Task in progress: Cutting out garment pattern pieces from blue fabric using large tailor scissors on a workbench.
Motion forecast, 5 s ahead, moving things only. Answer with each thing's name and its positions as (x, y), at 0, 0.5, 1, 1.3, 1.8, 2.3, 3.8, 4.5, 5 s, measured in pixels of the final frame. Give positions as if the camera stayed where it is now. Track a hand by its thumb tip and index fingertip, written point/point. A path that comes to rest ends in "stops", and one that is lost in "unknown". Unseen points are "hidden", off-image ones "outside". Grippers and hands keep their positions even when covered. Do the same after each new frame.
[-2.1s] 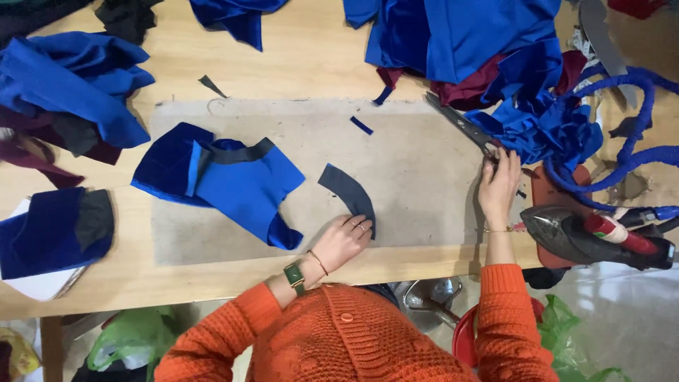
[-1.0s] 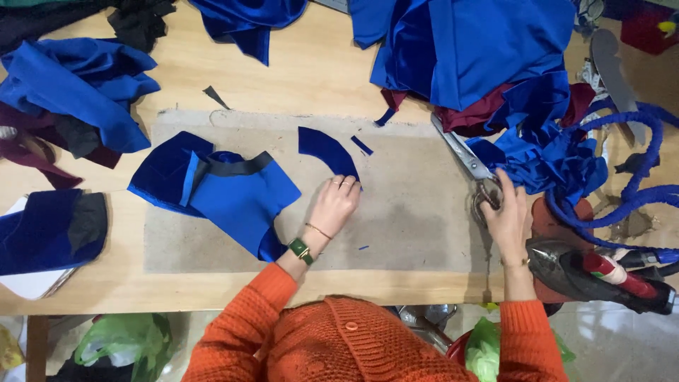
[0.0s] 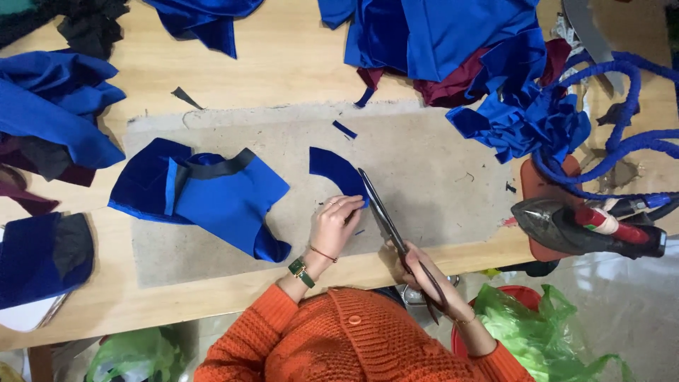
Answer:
large tailor scissors: (402, 248) (402, 245) (406, 217) (404, 212) (404, 188) (413, 181) (417, 188) (440, 155) (440, 155)
small curved blue velvet collar piece: (341, 172) (340, 171) (341, 171) (341, 171) (342, 172) (342, 172) (348, 180) (326, 202) (309, 60)
left hand: (361, 209)/(363, 205) (361, 209)/(363, 204) (359, 208)/(363, 205) (358, 207)/(363, 205) (359, 210)/(363, 207) (359, 212)/(362, 209) (359, 227)/(362, 221) (316, 224)/(324, 219) (198, 205)/(127, 180)
right hand: (404, 250)/(381, 245) (402, 248)/(383, 245) (409, 214)/(393, 216) (407, 213)/(392, 213) (400, 195)/(390, 187) (411, 189)/(403, 181) (407, 199)/(408, 187) (333, 225)/(320, 205) (314, 83)/(303, 40)

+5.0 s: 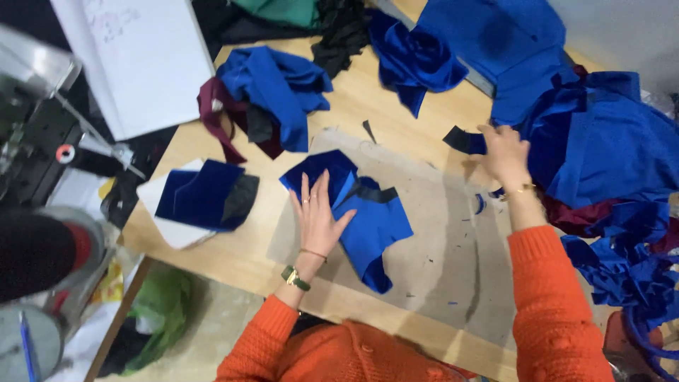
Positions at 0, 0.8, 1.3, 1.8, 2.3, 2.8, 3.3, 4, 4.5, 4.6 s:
blue bodice piece with black neckline facing: (371, 228) (300, 182) (307, 192) (329, 216) (360, 227) (324, 162) (304, 171) stops
dark blue velvet pattern piece: (316, 173) (257, 165) (269, 181) (256, 202) (255, 203) (277, 216) stops
long blue velvet garment panel: (414, 60) (443, 64) (521, 91) (426, 82) stops
large blue fabric with black patch: (605, 143) (605, 143) (605, 143) (605, 143) (605, 143) (605, 143) (605, 143) (651, 162) (582, 178) (585, 178)
left hand: (353, 213)/(326, 172) (275, 183)/(246, 160) (288, 211)/(288, 208) (356, 247)/(356, 241) (329, 214)/(329, 203) (350, 175)/(326, 155) (443, 254)/(435, 227) (441, 237)/(441, 226) (439, 255)/(425, 240) (438, 262)/(430, 263)
right hand: (470, 161)/(479, 127) (516, 18)/(501, 27) outside (346, 226)/(334, 163) (394, 250)/(403, 206) (539, 260)/(572, 237) (603, 208)/(638, 193) (522, 224)/(514, 229) (549, 250)/(551, 243) (540, 245)/(538, 241)

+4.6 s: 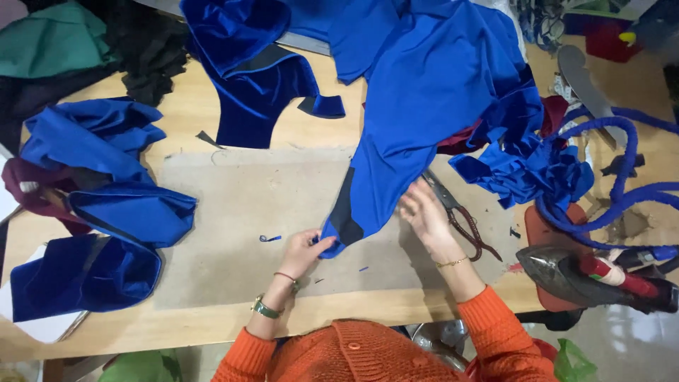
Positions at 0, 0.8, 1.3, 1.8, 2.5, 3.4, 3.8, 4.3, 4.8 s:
small curved blue velvet collar piece: (323, 106) (323, 106) (323, 106) (323, 106) (323, 106) (323, 106) (323, 106) (323, 106) (338, 133)
large blue fabric with black patch: (430, 101) (439, 112) (435, 155) (425, 163) (428, 144) (420, 137) (424, 148) stops
left hand: (335, 238)/(329, 242) (295, 152)/(287, 146) (298, 228)/(292, 232) (318, 251)/(296, 249) (315, 255)/(307, 255) (340, 236)/(323, 206) (361, 222)/(338, 189) (349, 229)/(327, 196) (333, 238)/(314, 210)
right hand: (409, 185)/(416, 179) (522, 146)/(521, 133) (464, 239)/(479, 228) (426, 231)/(439, 211) (388, 172)/(390, 168) (325, 233)/(316, 197) (341, 130)/(337, 107) (342, 119)/(343, 109) (350, 132)/(362, 116)

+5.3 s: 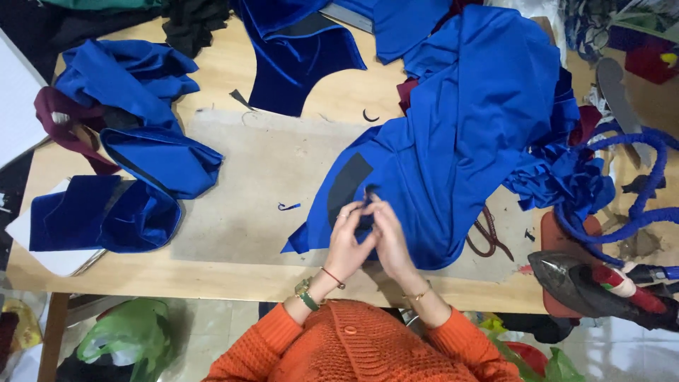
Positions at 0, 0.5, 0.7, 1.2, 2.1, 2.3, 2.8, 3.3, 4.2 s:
small curved blue velvet collar piece: (367, 209) (355, 219) (348, 208) (348, 196) (338, 199) (337, 200) (336, 203) (350, 195) (350, 195)
left hand: (379, 230)/(372, 210) (365, 214)/(370, 207) (355, 204)/(356, 194) (350, 217)/(335, 192) (330, 228)/(323, 212) (332, 231)/(323, 215) (335, 232)/(324, 214) (359, 218)/(358, 190) (303, 197)/(282, 177)
right hand: (377, 209)/(367, 213) (370, 184)/(353, 190) (355, 175)/(348, 166) (355, 166)/(355, 150) (347, 168)/(350, 153) (346, 166)/(347, 154) (343, 168)/(347, 153) (457, 186)/(465, 172) (497, 251)/(510, 226)

